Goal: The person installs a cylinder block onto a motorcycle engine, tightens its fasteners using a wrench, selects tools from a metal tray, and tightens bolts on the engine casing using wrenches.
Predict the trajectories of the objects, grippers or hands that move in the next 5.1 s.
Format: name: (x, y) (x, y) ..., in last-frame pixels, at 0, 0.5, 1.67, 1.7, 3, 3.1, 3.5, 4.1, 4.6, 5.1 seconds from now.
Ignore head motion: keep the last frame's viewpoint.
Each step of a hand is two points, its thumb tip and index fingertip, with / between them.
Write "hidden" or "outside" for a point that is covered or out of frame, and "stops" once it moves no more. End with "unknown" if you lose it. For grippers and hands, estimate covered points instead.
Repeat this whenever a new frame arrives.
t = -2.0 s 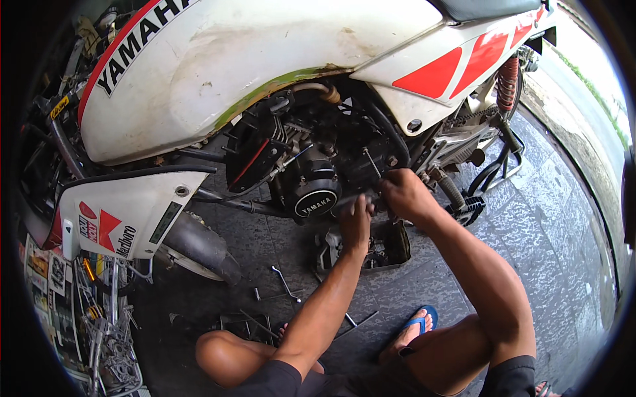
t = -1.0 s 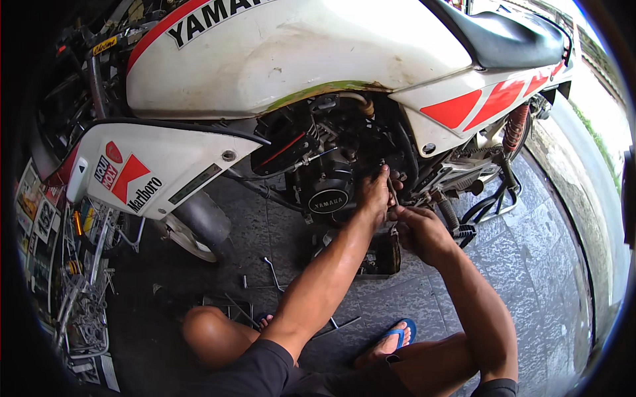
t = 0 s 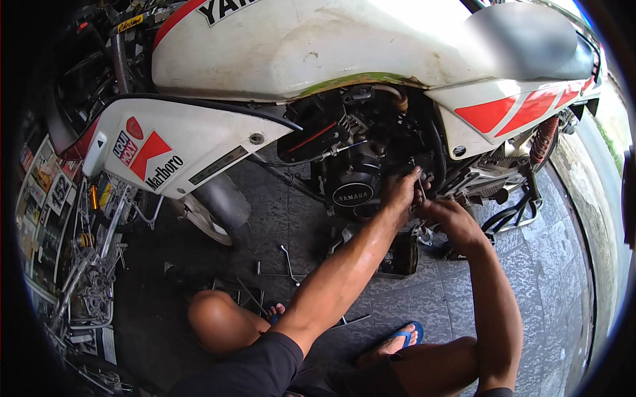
L-shaped metal hex wrench: (422, 195) (423, 198) (418, 197) (424, 198) (407, 208) (392, 208) (388, 196) (387, 209) (387, 210) (388, 216)
left hand: (418, 166)/(422, 175) (418, 167)/(421, 176) (411, 163)/(418, 171) (415, 164)/(420, 172) (394, 228)/(394, 242) (382, 243)/(380, 254) (375, 206)/(383, 215) (380, 181)/(386, 187) (383, 186)/(385, 195) (387, 187)/(390, 194)
right hand: (426, 213)/(420, 212) (423, 196)/(417, 203) (418, 200)/(413, 203) (420, 201)/(415, 203) (405, 218)/(402, 223) (392, 212)/(390, 217) (389, 206)/(391, 209) (389, 195)/(380, 204) (385, 207)/(387, 214) (388, 208)/(382, 213)

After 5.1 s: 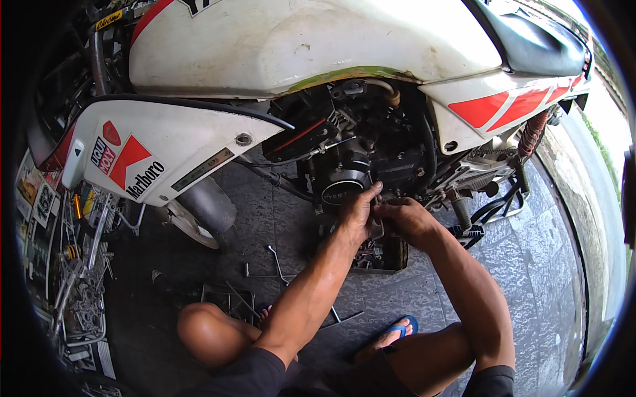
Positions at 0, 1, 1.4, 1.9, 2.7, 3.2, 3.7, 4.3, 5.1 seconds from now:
L-shaped metal hex wrench: (380, 213) (379, 212) (380, 209) (378, 212) (386, 211) (401, 239) (360, 194) (354, 194) (357, 201)
left hand: (377, 183)/(380, 190) (371, 182)/(377, 187) (372, 182)/(377, 187) (369, 182)/(377, 188) (368, 176)/(381, 176) (372, 212)/(387, 216) (353, 211)/(363, 215) (349, 174)/(356, 178) (352, 175)/(359, 181)
right hand: (380, 206)/(373, 210) (377, 208)/(372, 212) (378, 204)/(373, 209) (376, 206)/(371, 210) (383, 211)/(385, 219) (399, 243)/(407, 245) (366, 200)/(370, 208) (350, 193)/(350, 205) (356, 217)/(351, 213)

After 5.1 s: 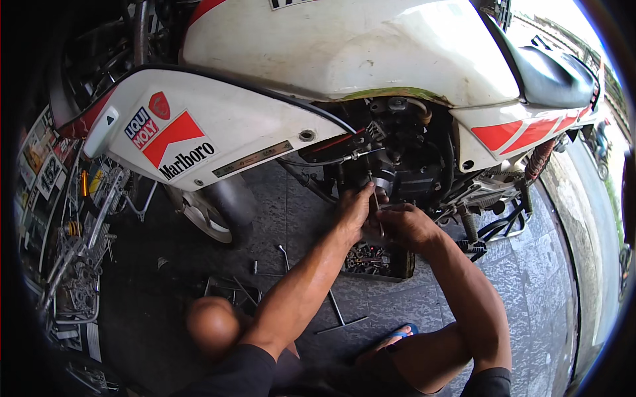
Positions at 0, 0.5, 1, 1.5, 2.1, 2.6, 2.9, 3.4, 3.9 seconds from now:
L-shaped metal hex wrench: (378, 206) (374, 207) (372, 205) (374, 207) (371, 211) (373, 210) (372, 212) (375, 217) (394, 282)
left hand: (375, 182)/(380, 188) (373, 185)/(379, 194) (372, 182)/(380, 191) (369, 182)/(377, 192) (371, 182)/(375, 193) (371, 184)/(376, 193) (370, 183)/(375, 194) (375, 174)/(362, 177) (365, 239)/(358, 248)
right hand: (378, 221)/(372, 217) (376, 210)/(372, 217) (374, 206)/(370, 213) (373, 207)/(367, 217) (372, 207)/(366, 216) (375, 203)/(367, 215) (373, 205)/(368, 214) (375, 205)/(370, 213) (386, 279)/(390, 287)

